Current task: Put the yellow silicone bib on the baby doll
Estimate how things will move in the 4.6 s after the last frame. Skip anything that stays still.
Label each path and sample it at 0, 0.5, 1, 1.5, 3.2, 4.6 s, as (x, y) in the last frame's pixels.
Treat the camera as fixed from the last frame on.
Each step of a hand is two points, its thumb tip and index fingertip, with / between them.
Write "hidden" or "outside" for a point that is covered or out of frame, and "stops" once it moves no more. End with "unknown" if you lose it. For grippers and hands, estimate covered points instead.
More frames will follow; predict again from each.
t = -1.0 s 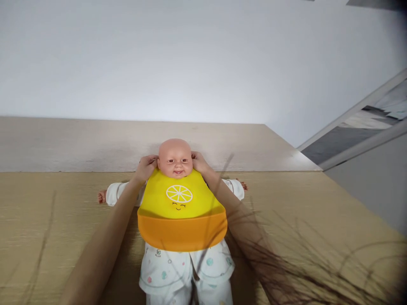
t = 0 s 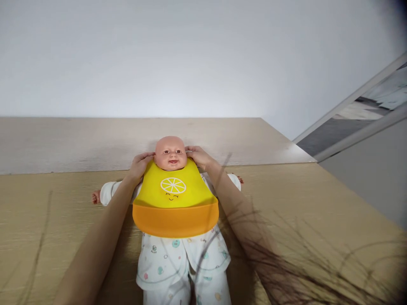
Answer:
left hand: (156, 156)/(158, 156) (145, 147)/(158, 155) (147, 147)/(157, 155) (152, 157)/(155, 156) (135, 162)/(137, 160) (131, 194)/(133, 188)
right hand: (184, 157)/(178, 153) (183, 158)/(179, 155) (184, 158)/(179, 156) (187, 161)/(181, 157) (219, 181)/(218, 171) (220, 186)/(219, 173)

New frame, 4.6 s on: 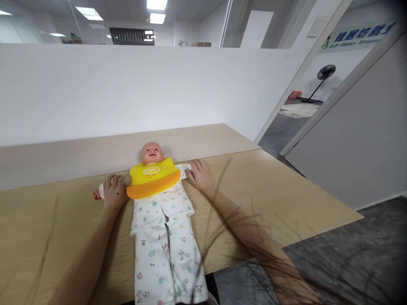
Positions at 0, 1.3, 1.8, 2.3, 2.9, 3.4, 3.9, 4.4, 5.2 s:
left hand: (126, 184)/(127, 180) (130, 194)/(130, 183) (125, 192)/(124, 180) (130, 196)/(133, 183) (137, 194)/(135, 184) (135, 197)/(129, 185) outside/(152, 291) outside outside/(168, 287)
right hand: (188, 170)/(188, 163) (179, 182)/(175, 174) (177, 189)/(176, 174) (177, 186)/(176, 176) (177, 186)/(176, 177) (177, 188)/(176, 176) (201, 231)/(195, 217) outside outside/(173, 293)

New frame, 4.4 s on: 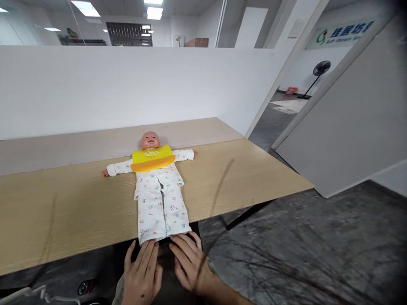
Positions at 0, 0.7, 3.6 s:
left hand: (154, 262)/(162, 242) (163, 239)/(164, 227) (166, 246)/(165, 233)
right hand: (180, 265)/(166, 245) (174, 257)/(168, 232) (195, 201)/(187, 197)

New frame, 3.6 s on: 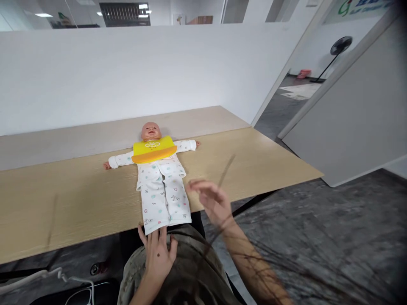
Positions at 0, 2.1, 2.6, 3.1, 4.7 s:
baby doll in white pajamas: (159, 165) (159, 165) (159, 165) (159, 165) (162, 177)
right hand: (196, 192)/(188, 188) (180, 174)/(180, 170) (180, 174)/(179, 170) (180, 171)/(179, 168) (162, 131)/(161, 132)

